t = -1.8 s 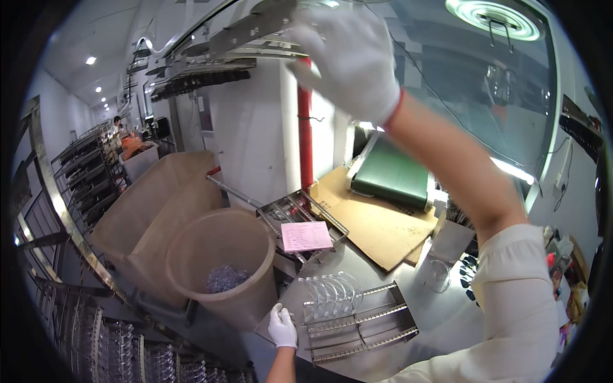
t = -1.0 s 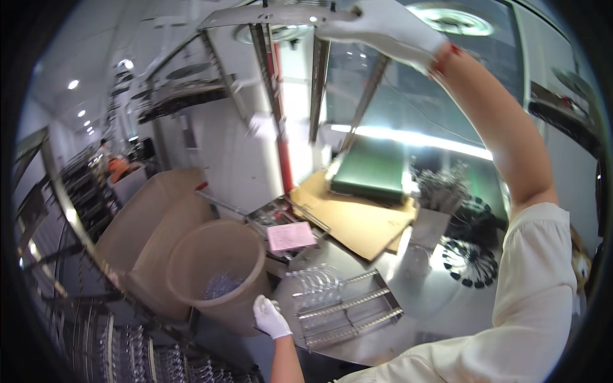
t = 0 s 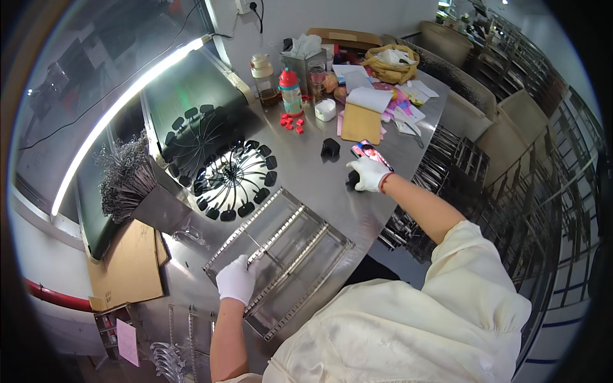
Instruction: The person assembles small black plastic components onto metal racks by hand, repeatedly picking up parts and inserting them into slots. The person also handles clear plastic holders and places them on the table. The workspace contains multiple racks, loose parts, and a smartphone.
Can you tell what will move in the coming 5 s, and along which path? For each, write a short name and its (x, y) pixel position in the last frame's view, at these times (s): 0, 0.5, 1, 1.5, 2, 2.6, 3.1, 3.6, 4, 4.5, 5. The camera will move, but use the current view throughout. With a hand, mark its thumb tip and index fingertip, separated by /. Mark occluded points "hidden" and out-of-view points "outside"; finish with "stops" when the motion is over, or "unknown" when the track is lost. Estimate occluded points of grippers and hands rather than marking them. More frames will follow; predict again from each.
slotted metal rack: (280, 260) (288, 253) (282, 248) stops
stack of black lenses: (330, 148) (325, 150) (291, 224) (289, 287) (273, 277) (239, 287) (251, 286) stops
left hand: (256, 262)/(246, 265) (267, 256)/(260, 254) (297, 261)/(288, 241) (313, 299)/(316, 281) (286, 284)/(289, 267) (245, 271)/(246, 260) (253, 270)/(250, 261) stops
right hand: (356, 184)/(349, 165) (328, 156)/(323, 147) (295, 232)/(283, 213) (287, 300)/(274, 291) (290, 288)/(256, 262) (240, 236)/(218, 213) (234, 253)/(219, 248) (248, 243)/(230, 236) (250, 241)/(235, 234) (250, 243)/(235, 237) (249, 240)/(234, 231)

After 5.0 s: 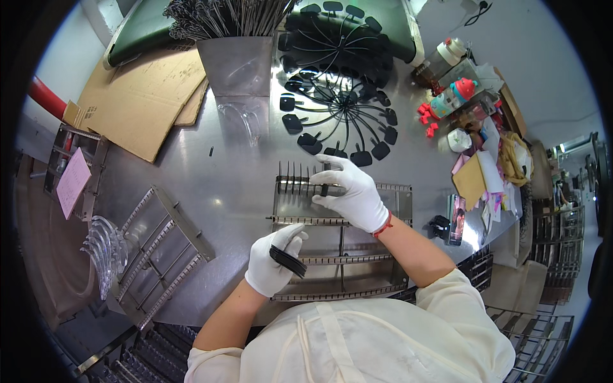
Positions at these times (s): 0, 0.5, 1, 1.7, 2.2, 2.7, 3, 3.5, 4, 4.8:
stack of black lenses: (287, 261) (287, 262) (286, 247) (308, 221) (266, 231) (330, 247) (404, 180) (353, 184) (383, 185) hidden
left hand: (299, 240)/(303, 225) (299, 241)/(302, 225) (304, 230)/(307, 215) (313, 199)/(320, 180) (290, 209)/(293, 193) (335, 254)/(339, 249) (360, 211)/(376, 179) (305, 200)/(313, 166) (267, 204)/(267, 171) (364, 187)/(381, 160)
right hand: (318, 200)/(315, 179) (327, 205)/(319, 186) (353, 198)/(354, 168) (341, 200)/(342, 173) (332, 203)/(328, 168) (333, 268)/(324, 230) (395, 197)/(400, 163) (351, 198)/(347, 182) (379, 204)/(376, 180) (380, 202)/(383, 172)

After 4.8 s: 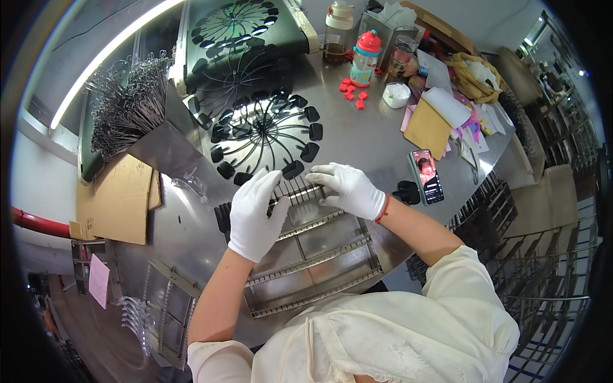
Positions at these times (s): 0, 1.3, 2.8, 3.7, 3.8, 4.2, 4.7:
black spoked plastic lens wheel: (235, 23) (230, 32) hidden hidden hidden outside hidden
left hand: (285, 200)/(281, 172) (276, 206)/(256, 186) outside/(202, 368) outside/(171, 330) outside/(164, 328) (235, 362)/(212, 315) outside/(197, 318)
right hand: (326, 200)/(311, 173) (256, 43)/(256, 46) (243, 260)/(224, 234) (330, 286)/(315, 287) (291, 252)/(258, 254) (284, 304)/(274, 302) (213, 300)/(176, 306)

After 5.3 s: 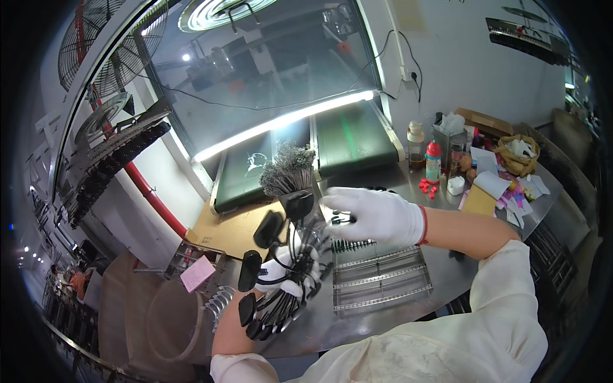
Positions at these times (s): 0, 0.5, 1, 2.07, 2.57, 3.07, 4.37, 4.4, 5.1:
black spoked plastic lens wheel: (295, 270) (288, 253) (326, 255) (322, 247) (323, 239) (341, 243) (321, 240) (327, 238) (333, 242)
stack of black lenses: hidden (391, 293) (364, 308) (352, 285) (355, 275) (351, 282) (360, 246) (359, 247) (366, 239)
left hand: (300, 250)/(316, 256) (286, 252)/(297, 228) (337, 258)/(353, 251) (344, 251)/(327, 212) (354, 245)/(326, 209) (360, 243)/(335, 208) (327, 234)/(317, 212) (334, 237)/(322, 213) (335, 250)/(333, 223)
right hand: (357, 233)/(345, 226) (374, 300)/(371, 299) (358, 306)/(352, 296) (346, 293)/(340, 285) (349, 288)/(344, 277) (353, 269)/(347, 261) (355, 256)/(352, 246) (353, 257)/(349, 248) (362, 251)/(358, 237)

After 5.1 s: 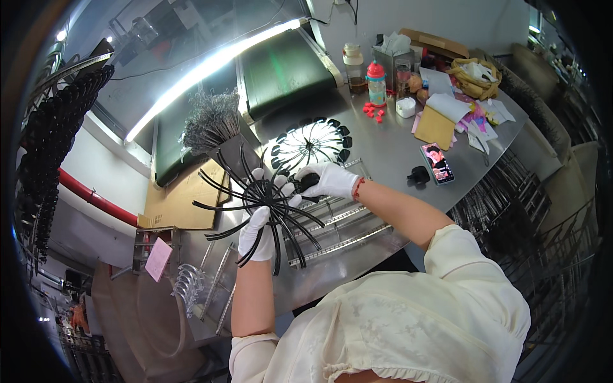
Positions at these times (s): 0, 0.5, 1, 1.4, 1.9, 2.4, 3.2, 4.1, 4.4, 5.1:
black spoked plastic lens wheel: (263, 198) (168, 204) hidden hidden hidden hidden hidden hidden hidden hidden
stack of black lenses: (307, 181) (331, 189) (362, 202) (311, 258) (316, 260) (315, 253) (303, 262) (304, 262) (300, 263) (288, 241)
left hand: (266, 209)/(260, 174) (239, 140)/(252, 127) (338, 190)/(347, 197) (327, 265)/(332, 259) (329, 264)/(337, 259) (324, 265)/(330, 251) (305, 248)/(303, 237) (305, 248)/(302, 237) (306, 251)/(301, 237) (293, 231)/(288, 210)
right hand: (305, 196)/(298, 180) (323, 177)/(325, 168) (350, 210)/(350, 194) (308, 269)/(304, 261) (317, 269)/(301, 255) (315, 265)/(300, 239) (292, 222)/(280, 212) (307, 221)/(294, 209) (327, 217)/(312, 202) (339, 220)/(321, 184)

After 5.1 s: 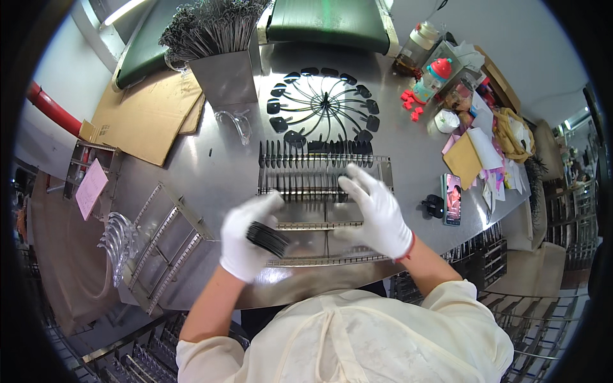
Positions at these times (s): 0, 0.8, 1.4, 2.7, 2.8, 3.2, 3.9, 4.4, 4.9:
stack of black lenses: (267, 239) (355, 191) (380, 193) (380, 192) (378, 191) (375, 192) (394, 188) (392, 189) (392, 183)
left hand: (276, 225)/(282, 196) (328, 237)/(332, 229) (325, 239)/(328, 231) (316, 239)/(319, 231) (315, 240)/(318, 232) (302, 240)/(306, 232) (332, 218)/(337, 204) (374, 205)/(391, 178) (376, 207)/(400, 185)
right hand: (340, 230)/(341, 179) (350, 203)/(346, 182) (372, 205)/(367, 186) (375, 210)/(370, 194) (371, 210)/(365, 194) (370, 211)/(365, 195) (387, 210)/(382, 186) (386, 205)/(383, 177) (388, 201)/(389, 168)

